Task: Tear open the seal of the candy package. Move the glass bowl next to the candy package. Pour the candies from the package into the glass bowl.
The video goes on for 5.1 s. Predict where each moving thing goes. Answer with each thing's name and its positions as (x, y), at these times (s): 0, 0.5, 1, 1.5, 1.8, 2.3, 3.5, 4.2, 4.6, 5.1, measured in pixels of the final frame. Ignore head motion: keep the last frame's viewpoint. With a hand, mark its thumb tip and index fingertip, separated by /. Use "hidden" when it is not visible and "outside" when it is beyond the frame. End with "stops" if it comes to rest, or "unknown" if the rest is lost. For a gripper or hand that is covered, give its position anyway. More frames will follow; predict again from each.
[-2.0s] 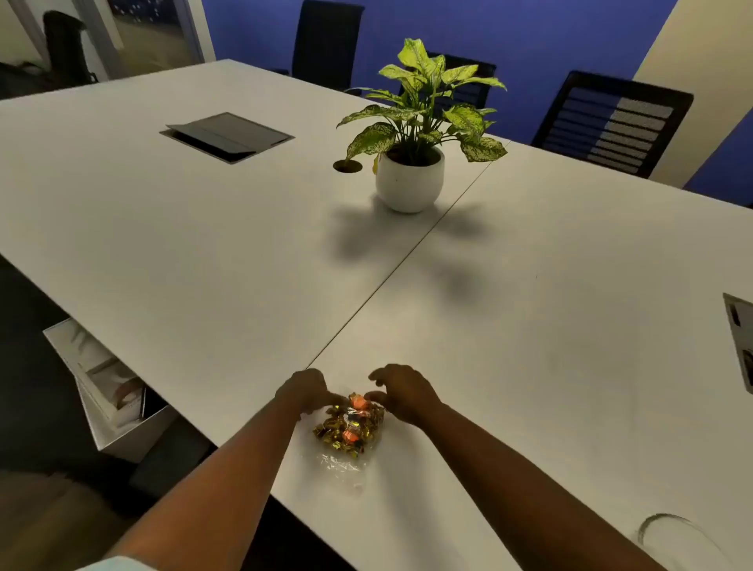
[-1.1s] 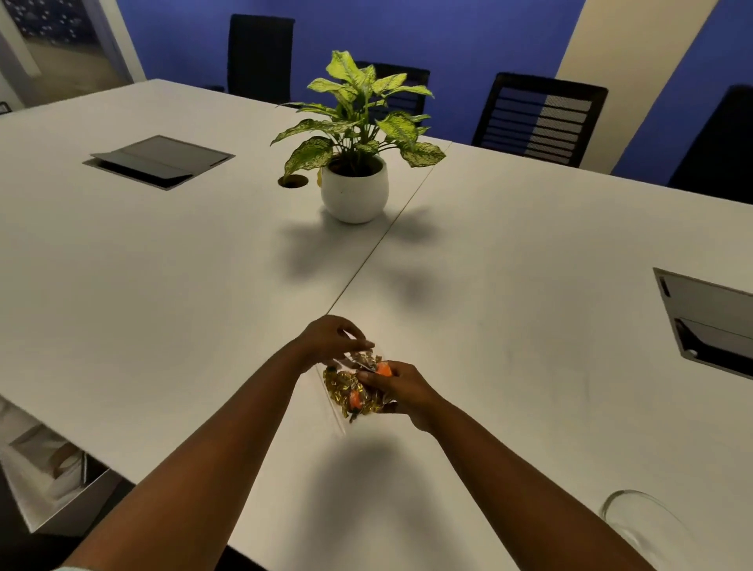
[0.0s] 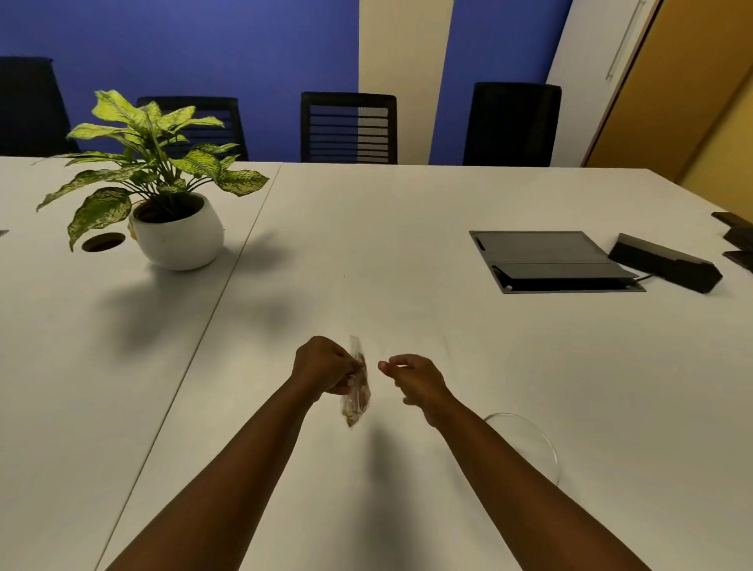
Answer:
clear plastic candy bag: (356, 386) (364, 398) (376, 396) (379, 392) (377, 387) (383, 388) (370, 383) (391, 362) (433, 360) (441, 404)
small glass bowl: (520, 451) (520, 451) (520, 451) (520, 451) (520, 451) (520, 451) (481, 446) (431, 435) stops
gold and orange wrapped candies: (356, 394) (366, 411) (378, 404) (381, 400) (379, 395) (384, 398) (371, 394) (392, 366) (441, 367) (446, 407)
left hand: (358, 365)/(353, 371) (363, 366)/(366, 384) (368, 362)/(369, 373) (367, 366)/(371, 374) (367, 366)/(378, 376) (372, 364)/(378, 381) (359, 364)/(360, 369) (375, 340)/(380, 344) (408, 338)/(409, 341) (410, 410)/(413, 391)
right hand: (378, 361)/(386, 364) (368, 381)/(370, 389) (369, 366)/(372, 371) (378, 360)/(374, 364) (379, 363)/(378, 369) (391, 362)/(392, 365) (492, 423)/(482, 427) (435, 373)/(437, 382) (446, 352)/(425, 359) (439, 405)/(444, 378)

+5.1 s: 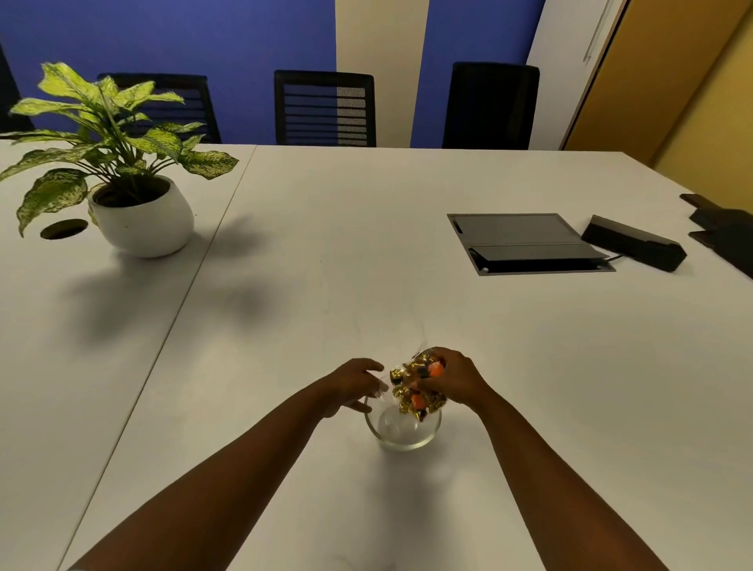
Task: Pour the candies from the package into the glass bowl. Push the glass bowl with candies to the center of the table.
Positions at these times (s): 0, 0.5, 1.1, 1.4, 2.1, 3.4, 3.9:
clear plastic candy bag: (414, 384) (412, 393) (414, 379) (414, 361) (327, 393) stops
small glass bowl: (402, 416) (402, 416) (402, 416) (402, 416) (401, 412) (362, 328) (352, 269)
gold and orange wrapped candies: (418, 386) (409, 402) (402, 415) (398, 418) (398, 416) (361, 327) (351, 267)
left hand: (382, 390)/(385, 372) (384, 398)/(385, 386) (385, 388)/(388, 376) (386, 363)/(387, 356) (303, 398)/(307, 399) (332, 315)/(346, 321) (326, 260)/(338, 270)
right hand: (411, 384)/(417, 359) (418, 387)/(416, 373) (414, 366)/(413, 358) (407, 344)/(406, 338) (418, 382)/(426, 386) (384, 323)/(378, 328) (371, 265)/(370, 271)

